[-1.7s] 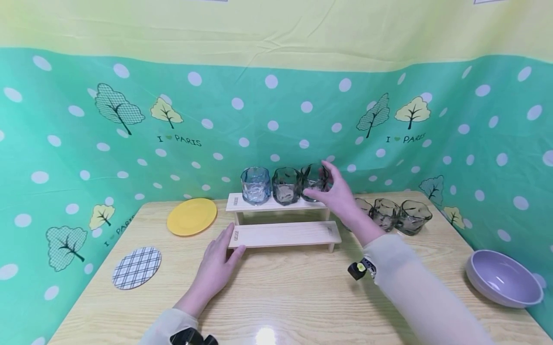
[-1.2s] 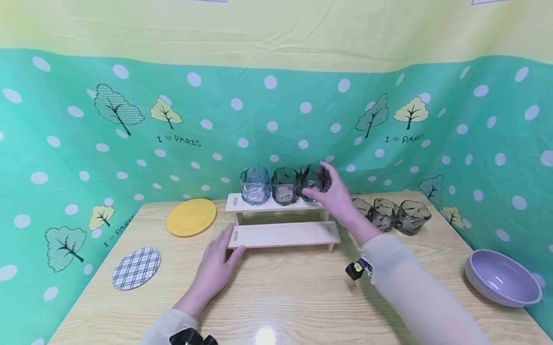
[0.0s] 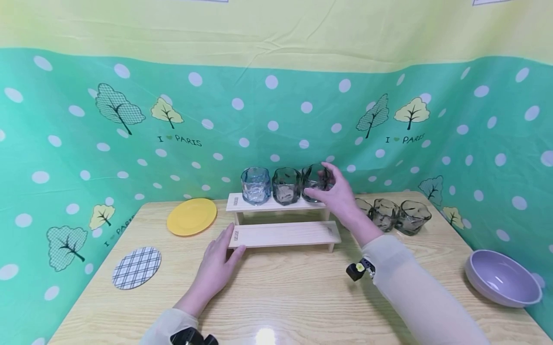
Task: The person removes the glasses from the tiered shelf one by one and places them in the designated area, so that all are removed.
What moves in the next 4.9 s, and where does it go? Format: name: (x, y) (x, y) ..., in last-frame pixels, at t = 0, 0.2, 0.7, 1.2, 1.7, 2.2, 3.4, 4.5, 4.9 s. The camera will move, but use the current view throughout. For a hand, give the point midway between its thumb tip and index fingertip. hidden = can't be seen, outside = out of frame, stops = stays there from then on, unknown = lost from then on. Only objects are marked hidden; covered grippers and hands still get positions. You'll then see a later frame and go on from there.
smoky gray faceted glass: (315, 183) (316, 183) (321, 186) (330, 193) (346, 201) (358, 212) (364, 235) stops
right hand: (312, 175) (314, 174) (318, 176) (327, 184) (343, 195) (356, 207) (361, 232) stops

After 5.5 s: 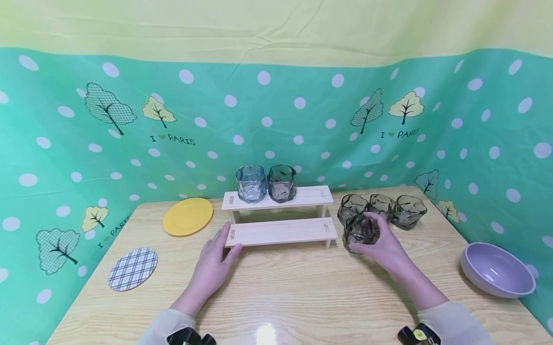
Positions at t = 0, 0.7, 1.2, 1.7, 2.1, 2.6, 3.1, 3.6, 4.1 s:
right hand: (357, 230) (359, 225) (356, 201) (323, 185) (298, 179) (284, 176) (279, 176) stops

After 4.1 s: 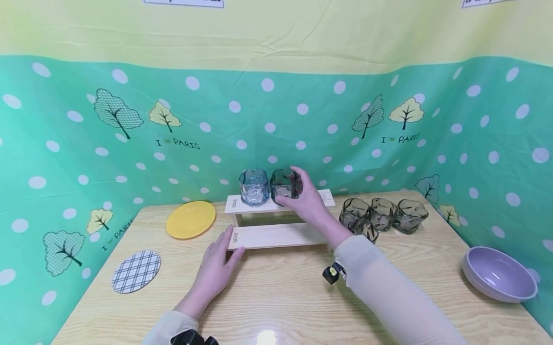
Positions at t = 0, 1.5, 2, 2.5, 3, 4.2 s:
smoky gray faceted glass: (284, 187) (289, 187) (299, 190) (322, 196) (352, 203) (402, 223)
right hand: (281, 181) (284, 181) (295, 185) (318, 193) (350, 197) (402, 217)

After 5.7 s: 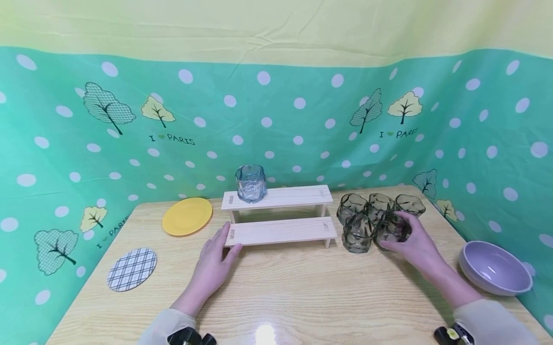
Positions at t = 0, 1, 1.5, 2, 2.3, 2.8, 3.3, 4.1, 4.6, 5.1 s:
right hand: (389, 228) (385, 228) (387, 223) (376, 198) (346, 189) (302, 181) (276, 176) (253, 178) (249, 178) (249, 177)

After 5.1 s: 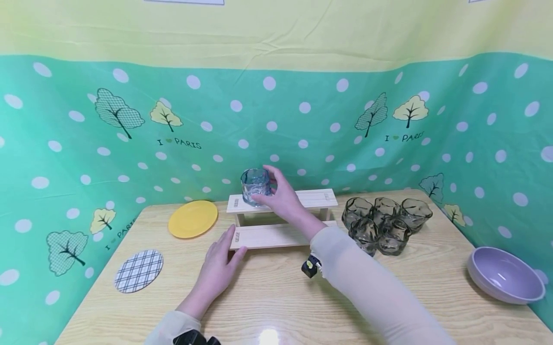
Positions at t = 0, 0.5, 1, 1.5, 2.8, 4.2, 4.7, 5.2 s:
blue faceted glass: (256, 187) (256, 187) (256, 187) (258, 187) (290, 194) (390, 208) (421, 213) (435, 219)
right hand: (254, 180) (254, 180) (254, 181) (256, 181) (289, 189) (396, 201) (427, 205) (443, 213)

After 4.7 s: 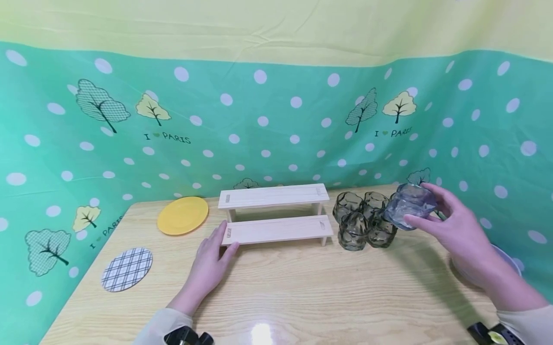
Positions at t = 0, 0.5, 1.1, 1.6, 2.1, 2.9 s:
blue faceted glass: (410, 207) (423, 213) (422, 224) (416, 231) stops
right hand: (415, 199) (430, 206) (429, 220) (421, 228) stops

